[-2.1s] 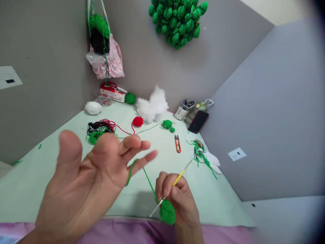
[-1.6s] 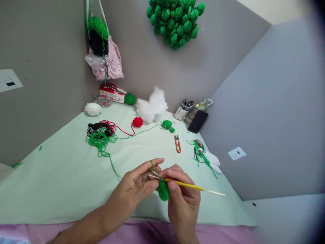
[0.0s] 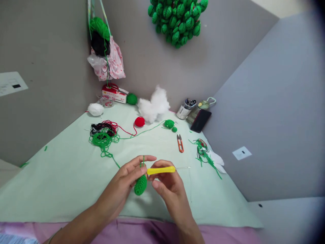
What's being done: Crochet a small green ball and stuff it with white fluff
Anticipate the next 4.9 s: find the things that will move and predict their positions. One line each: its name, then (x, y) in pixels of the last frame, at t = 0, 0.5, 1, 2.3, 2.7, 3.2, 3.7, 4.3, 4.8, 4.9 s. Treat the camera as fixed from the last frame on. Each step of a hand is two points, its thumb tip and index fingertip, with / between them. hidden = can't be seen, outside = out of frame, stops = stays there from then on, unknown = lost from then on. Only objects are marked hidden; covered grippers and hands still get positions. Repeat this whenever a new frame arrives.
yellow-handled crochet hook: (161, 170) (186, 182) (184, 184) (182, 177) (182, 171) (188, 174) (183, 171) (182, 170) stops
small green crochet piece: (141, 184) (163, 188) (155, 184) (155, 181) (155, 178) stops
left hand: (150, 163)/(155, 157) (162, 189)/(165, 162) (158, 191)/(161, 160) (157, 175)/(156, 152) (157, 175)/(155, 154) (156, 174)/(156, 157) (158, 171)/(155, 153) stops
right hand: (154, 179)/(154, 168) (170, 177)/(166, 176) (169, 179)/(161, 178) (167, 174)/(161, 173) (173, 168)/(166, 170) (176, 171)/(167, 174) (171, 167)/(164, 170) stops

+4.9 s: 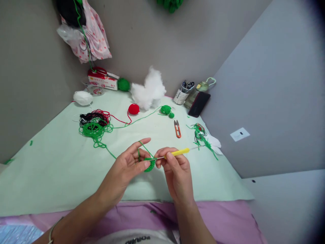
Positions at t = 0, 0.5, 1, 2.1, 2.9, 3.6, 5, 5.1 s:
yellow-handled crochet hook: (178, 152) (176, 156) (179, 153) (186, 174) (179, 159) (186, 167) (186, 155) (185, 154)
left hand: (153, 158)/(150, 139) (152, 158)/(150, 138) (153, 158)/(151, 139) (152, 159)/(149, 141) (155, 160)/(150, 137) (155, 154)/(156, 142) stops
right hand: (167, 151)/(160, 157) (162, 155)/(157, 155) (169, 149)/(162, 155) (167, 165)/(156, 165) (163, 157)/(157, 155) (166, 159)/(158, 156) (172, 154)/(164, 158) (173, 153)/(164, 157)

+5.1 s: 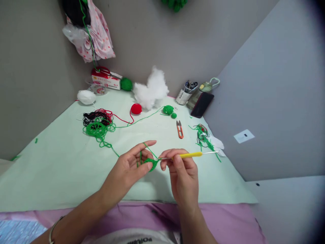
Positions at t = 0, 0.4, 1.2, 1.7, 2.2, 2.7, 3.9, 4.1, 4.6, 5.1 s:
yellow-handled crochet hook: (188, 155) (191, 161) (182, 186) (192, 161) (191, 172) (194, 171) (175, 191) (180, 182) (186, 185) (189, 163)
right hand: (176, 154)/(167, 158) (173, 159)/(164, 162) (162, 171)/(153, 168) (177, 158)/(168, 161) (168, 165)/(161, 167) (172, 165)/(164, 167) (159, 168)/(151, 164) (162, 166)/(155, 161) (164, 170)/(157, 164) (173, 160)/(166, 163)

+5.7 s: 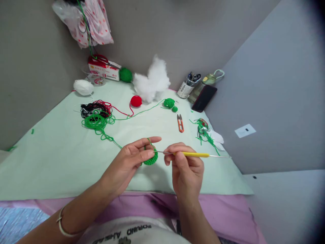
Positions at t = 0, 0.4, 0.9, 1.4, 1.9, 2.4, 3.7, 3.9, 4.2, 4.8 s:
yellow-handled crochet hook: (192, 155) (184, 148) (189, 148) (189, 149) (189, 176) (167, 194) (189, 150) (189, 153) (189, 150) (190, 145)
small green crochet piece: (150, 157) (150, 160) (152, 161) (152, 160) (149, 157) (154, 161) (157, 153) (159, 156) (157, 162) (155, 160)
left hand: (157, 149)/(160, 140) (151, 148)/(159, 139) (156, 157)/(160, 141) (154, 154)/(159, 142) (151, 154)/(156, 139) (159, 154)/(159, 136) (155, 145)/(167, 139) (157, 146)/(167, 143) (162, 156)/(167, 141) (159, 156)/(162, 138)
right hand: (175, 150)/(168, 152) (174, 146)/(168, 150) (176, 148)/(168, 154) (176, 147)/(168, 152) (168, 165)/(159, 163) (158, 164)/(149, 161) (173, 147)/(166, 149) (172, 149)/(165, 149) (174, 147)/(166, 150) (178, 144)/(171, 149)

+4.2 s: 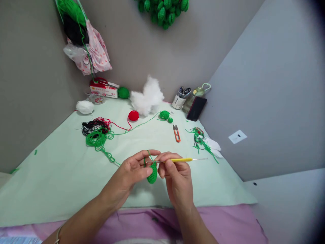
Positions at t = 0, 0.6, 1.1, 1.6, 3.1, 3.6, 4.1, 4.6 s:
yellow-handled crochet hook: (180, 160) (180, 155) (186, 161) (187, 179) (181, 168) (179, 160) (185, 173) (183, 165)
small green crochet piece: (152, 174) (151, 171) (148, 168) (147, 165) (148, 174) (145, 175) (154, 177) (152, 177)
left hand: (156, 167)/(162, 152) (155, 167)/(157, 150) (152, 165)/(156, 149) (150, 165)/(154, 151) (154, 169)/(154, 148) (150, 169)/(158, 154) (152, 166)/(159, 153) (155, 172)/(157, 151)
right hand: (167, 158)/(160, 161) (170, 155)/(164, 160) (171, 160)/(163, 163) (165, 171)/(155, 170) (163, 165)/(157, 167) (171, 159)/(164, 165) (165, 167)/(159, 168) (167, 164)/(159, 166)

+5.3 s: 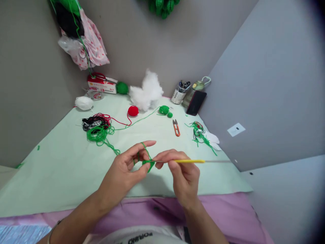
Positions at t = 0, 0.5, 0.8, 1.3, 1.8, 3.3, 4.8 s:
yellow-handled crochet hook: (188, 161) (189, 172) (184, 165) (186, 149) (187, 152) (197, 159) (166, 120)
small green crochet piece: (148, 165) (151, 164) (155, 165) (153, 162) (155, 163) (159, 163) (153, 142)
left hand: (152, 161)/(155, 144) (155, 157)/(157, 143) (159, 161)/(160, 145) (156, 155)/(160, 147) (158, 155)/(153, 153) (166, 158)/(157, 129) (160, 140)/(160, 139)
right hand: (170, 159)/(161, 161) (167, 163)/(159, 159) (164, 158)/(157, 158) (176, 148)/(170, 152) (172, 151)/(166, 152) (176, 154)/(167, 155) (158, 122)/(154, 124)

